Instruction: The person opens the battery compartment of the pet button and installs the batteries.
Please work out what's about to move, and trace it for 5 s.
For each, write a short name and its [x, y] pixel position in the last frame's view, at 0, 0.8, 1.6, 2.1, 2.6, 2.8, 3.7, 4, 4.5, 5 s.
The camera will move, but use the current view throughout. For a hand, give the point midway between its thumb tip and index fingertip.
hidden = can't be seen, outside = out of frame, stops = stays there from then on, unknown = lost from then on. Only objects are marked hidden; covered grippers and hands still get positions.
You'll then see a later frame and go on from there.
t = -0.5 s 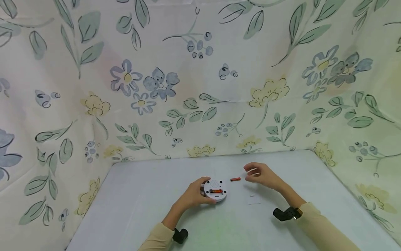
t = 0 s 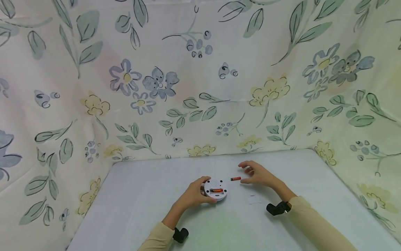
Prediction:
orange and black battery: [236, 178] [236, 178] [238, 176] [237, 177] [236, 179] [234, 179] [230, 179] [229, 179] [230, 178] [226, 181]
right hand: [240, 176] [238, 180] [240, 179] [239, 181] [237, 182] [236, 182] [231, 180] [231, 179] [229, 176] [226, 178]

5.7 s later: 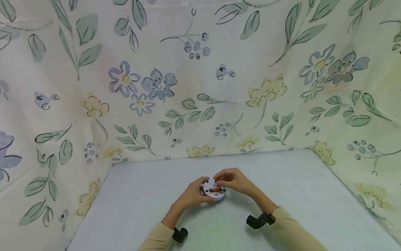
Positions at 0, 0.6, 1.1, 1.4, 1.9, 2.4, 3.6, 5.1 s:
orange and black battery: [217, 183] [214, 189] [213, 191] [215, 193] stops
right hand: [215, 182] [210, 190] [211, 194] [215, 193] [212, 198] [212, 199] [231, 186] [252, 200]

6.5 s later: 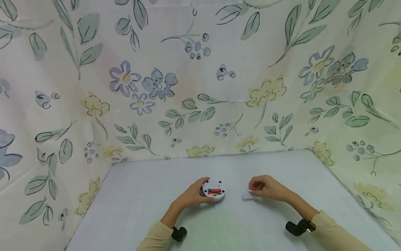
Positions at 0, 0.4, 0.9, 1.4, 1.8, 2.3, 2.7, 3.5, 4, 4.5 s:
white battery cover: [249, 192] [242, 190] [237, 188] [231, 183] [224, 182] [218, 184] [216, 188] stops
right hand: [250, 193] [245, 190] [239, 187] [234, 185] [227, 183] [220, 184] [219, 188] [220, 195] stops

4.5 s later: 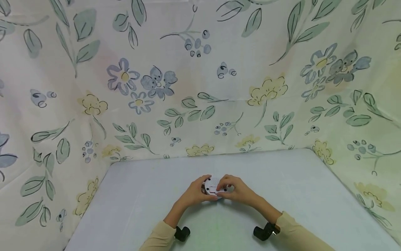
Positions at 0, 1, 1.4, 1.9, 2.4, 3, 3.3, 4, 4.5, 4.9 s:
right hand: [217, 194] [214, 186] [214, 185] [217, 185] [217, 186] [217, 187] [216, 186] [220, 185] [223, 188] [223, 190]

